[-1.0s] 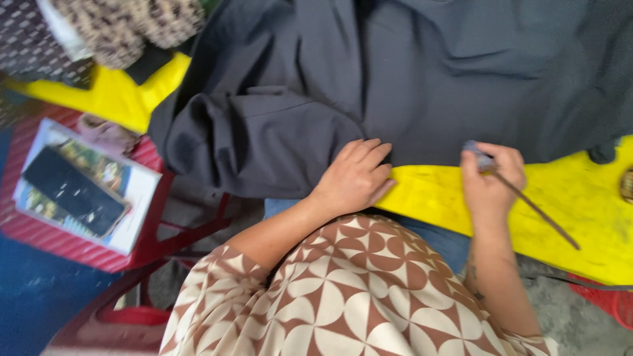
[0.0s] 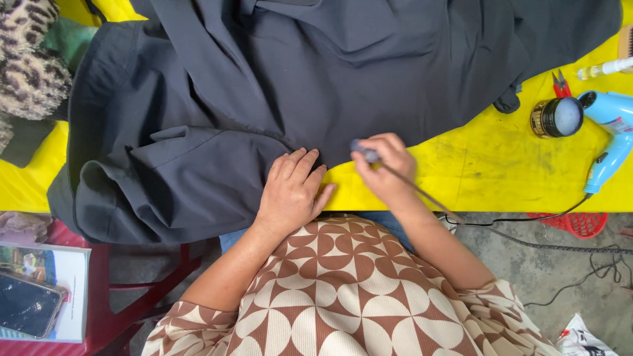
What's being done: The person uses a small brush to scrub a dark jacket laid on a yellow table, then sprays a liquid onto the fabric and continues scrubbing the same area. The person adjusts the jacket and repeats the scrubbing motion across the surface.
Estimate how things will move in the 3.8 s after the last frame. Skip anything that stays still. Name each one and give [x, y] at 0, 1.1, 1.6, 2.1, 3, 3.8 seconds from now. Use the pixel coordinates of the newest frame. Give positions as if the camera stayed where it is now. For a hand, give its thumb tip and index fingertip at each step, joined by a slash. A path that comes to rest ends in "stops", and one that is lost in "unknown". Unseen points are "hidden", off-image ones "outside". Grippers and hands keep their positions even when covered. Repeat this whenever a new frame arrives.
small brush with a long thin handle: [405, 181] [370, 189] [410, 174] [437, 168] [368, 189] [381, 171]
right hand: [356, 154]/[362, 146] [325, 167]/[326, 161] [364, 150]/[368, 142] [390, 138]/[395, 133] [321, 160]/[318, 152] [338, 146]/[340, 138]

